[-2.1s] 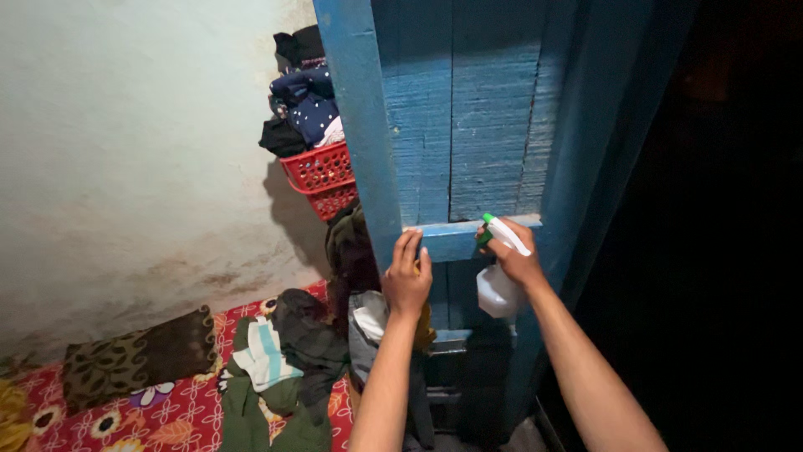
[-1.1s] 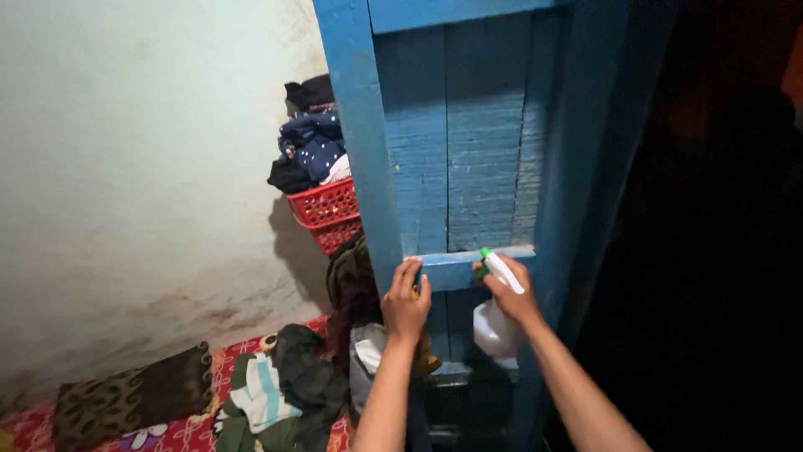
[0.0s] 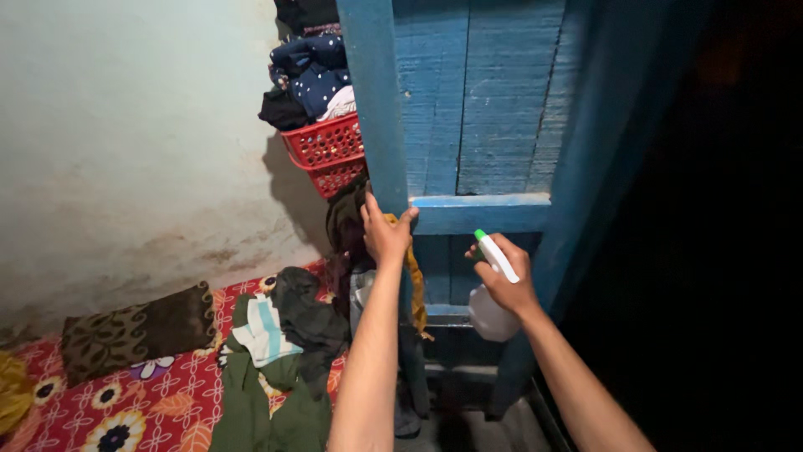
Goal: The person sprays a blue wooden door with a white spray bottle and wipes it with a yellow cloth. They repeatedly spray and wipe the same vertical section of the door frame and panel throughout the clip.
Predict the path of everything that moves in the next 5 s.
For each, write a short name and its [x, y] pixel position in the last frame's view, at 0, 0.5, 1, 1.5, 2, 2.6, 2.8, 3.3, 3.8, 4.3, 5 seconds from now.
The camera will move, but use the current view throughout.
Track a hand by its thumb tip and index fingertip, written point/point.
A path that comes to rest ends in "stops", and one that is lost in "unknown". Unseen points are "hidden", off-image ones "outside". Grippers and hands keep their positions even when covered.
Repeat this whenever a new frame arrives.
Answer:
white spray bottle with green nozzle: [494, 293] [460, 279] [452, 282] [482, 318] [486, 337] [515, 331] [521, 330] [505, 326] [488, 312] [512, 307] [533, 306]
yellow cleaning cloth: [415, 279] [403, 266] [404, 276] [403, 272] [407, 281] [402, 278] [405, 278] [403, 279] [407, 278] [403, 283] [402, 284]
right hand: [480, 262]/[474, 249] [445, 256]/[440, 243] [442, 260]/[440, 242] [481, 302]/[473, 281] [489, 325]/[478, 301] [536, 322]/[537, 293] [544, 319]/[542, 292] [524, 317]/[516, 288] [509, 300]/[498, 271] [542, 295]/[536, 270] [568, 298]/[568, 265]

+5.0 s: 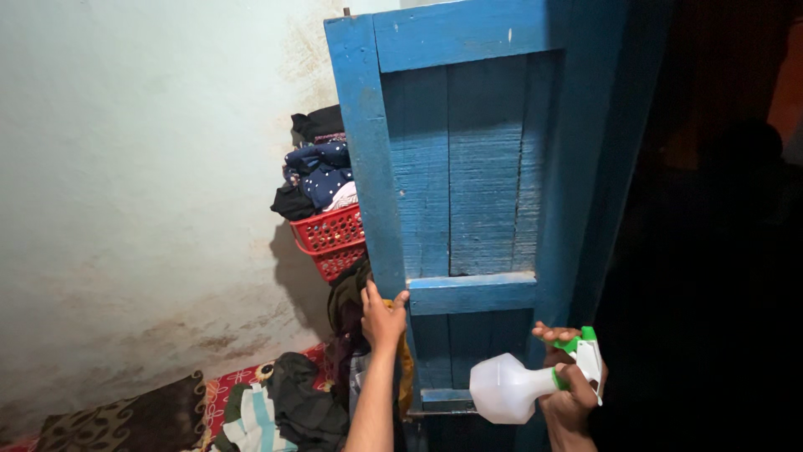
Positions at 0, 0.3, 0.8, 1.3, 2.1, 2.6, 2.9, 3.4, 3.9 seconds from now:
white spray bottle with green nozzle: [531, 383] [522, 386] [521, 377] [528, 357] [477, 346] [471, 351] [471, 352] [476, 362] [506, 367]
right hand: [562, 374]/[558, 340] [546, 375]/[539, 339] [545, 368]/[543, 334] [548, 343]/[548, 317] [483, 326]/[474, 301] [475, 331]/[468, 306] [474, 334]/[465, 311] [482, 340]/[480, 314] [517, 343]/[520, 322]

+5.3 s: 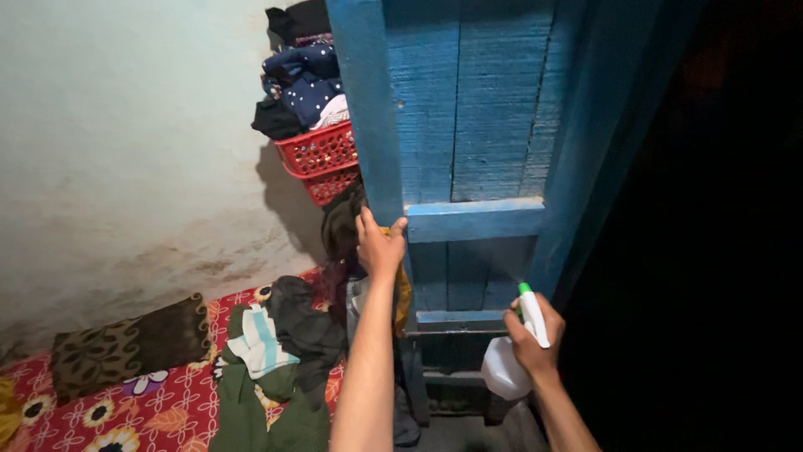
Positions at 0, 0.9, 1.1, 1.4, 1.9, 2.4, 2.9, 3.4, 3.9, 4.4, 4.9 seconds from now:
white spray bottle with green nozzle: [514, 348] [509, 373] [520, 375] [530, 378] [558, 365] [594, 356] [599, 351] [592, 364] [589, 338] [535, 369] [498, 379]
yellow cleaning cloth: [401, 286] [407, 296] [411, 299] [408, 297] [407, 293] [413, 303] [409, 296] [409, 305] [412, 306] [471, 377] [481, 423]
left hand: [406, 219]/[361, 206] [407, 224]/[365, 211] [409, 225]/[365, 211] [410, 225]/[365, 210] [410, 228]/[366, 210] [410, 227]/[367, 211] [410, 226]/[366, 210] [409, 235]/[366, 219] [409, 257]/[368, 237] [504, 383]/[489, 345] [503, 401]/[492, 377]
right hand: [509, 313]/[513, 307] [499, 344]/[499, 332] [524, 345]/[522, 337] [536, 353]/[540, 338] [573, 352]/[581, 332] [618, 353]/[621, 322] [625, 341]/[628, 313] [612, 357]/[620, 327] [611, 316]/[599, 286] [530, 340]/[528, 324] [490, 370]/[482, 353]

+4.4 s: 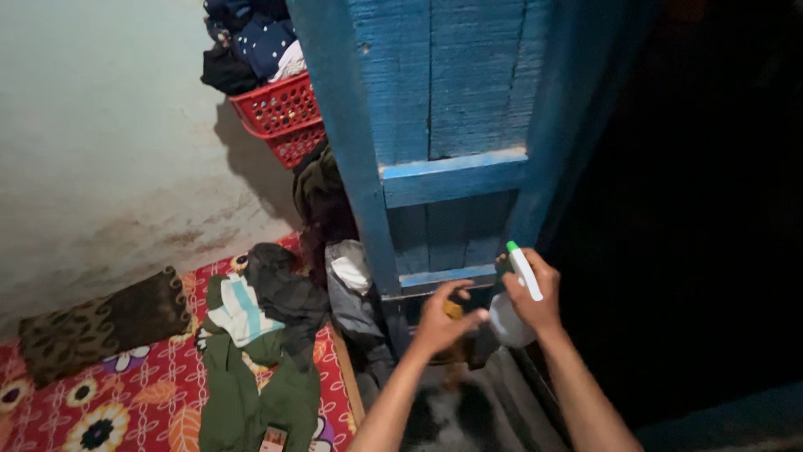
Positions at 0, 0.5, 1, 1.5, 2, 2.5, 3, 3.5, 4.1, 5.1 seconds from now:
white spray bottle with green nozzle: [514, 299] [479, 312] [429, 310] [416, 323] [404, 301] [408, 245] [356, 204] [348, 155] [332, 104] [257, 44]
yellow cleaning cloth: [453, 313] [465, 353] [454, 344] [438, 348] [457, 293] [423, 193] [375, 166] [375, 122] [375, 60] outside
left hand: [485, 315]/[469, 280] [485, 332]/[474, 310] [440, 310]/[425, 304] [423, 317]/[418, 311] [419, 295]/[403, 294] [438, 235]/[414, 238] [378, 180]/[359, 190] [369, 123]/[352, 143] [363, 68]/[345, 81] [285, 7]/[251, 13]
right hand: [509, 272]/[506, 257] [471, 304]/[463, 289] [456, 321]/[463, 299] [429, 332]/[424, 336] [460, 276]/[455, 276] [431, 178]/[420, 170] [388, 204]/[384, 179] [390, 124]/[394, 106] [398, 82]/[371, 55] outside

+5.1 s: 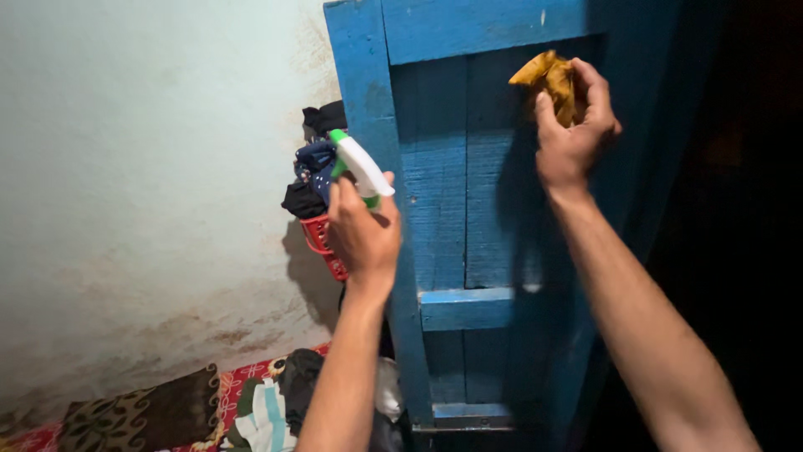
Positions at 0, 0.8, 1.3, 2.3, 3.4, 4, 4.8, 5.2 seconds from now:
white spray bottle with green nozzle: [364, 198] [352, 212] stops
yellow cleaning cloth: [550, 83] [538, 57] [471, 58] [403, 71] [402, 88] [403, 108] [403, 122] [414, 160]
left hand: [389, 177]/[364, 179] [381, 192]/[362, 191] stops
right hand: [546, 92]/[571, 64] [541, 63]/[553, 44] [471, 73]/[480, 50] [419, 90]/[414, 64] [417, 117]/[396, 96] [418, 145]/[398, 126] [419, 171]/[398, 152] [417, 199]/[401, 183]

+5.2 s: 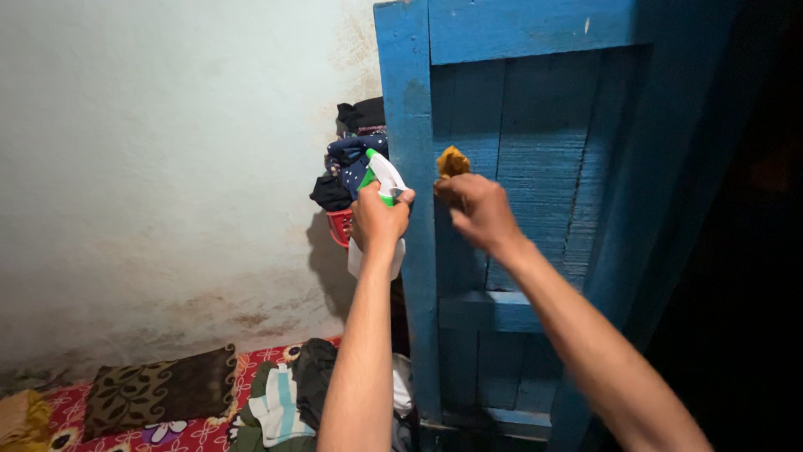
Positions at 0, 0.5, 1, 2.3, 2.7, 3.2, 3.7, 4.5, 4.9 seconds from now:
yellow cleaning cloth: [452, 164] [442, 177] [441, 130] [444, 189] [445, 208] [445, 219] [445, 236] [445, 252] [445, 257]
right hand: [451, 202]/[437, 185] [449, 191]/[444, 164] [458, 141]/[448, 121] [450, 206]/[447, 196] [445, 226]/[446, 211] [444, 240]/[446, 225] [445, 255]/[447, 243] [444, 269]/[449, 261] [447, 273]/[452, 269]

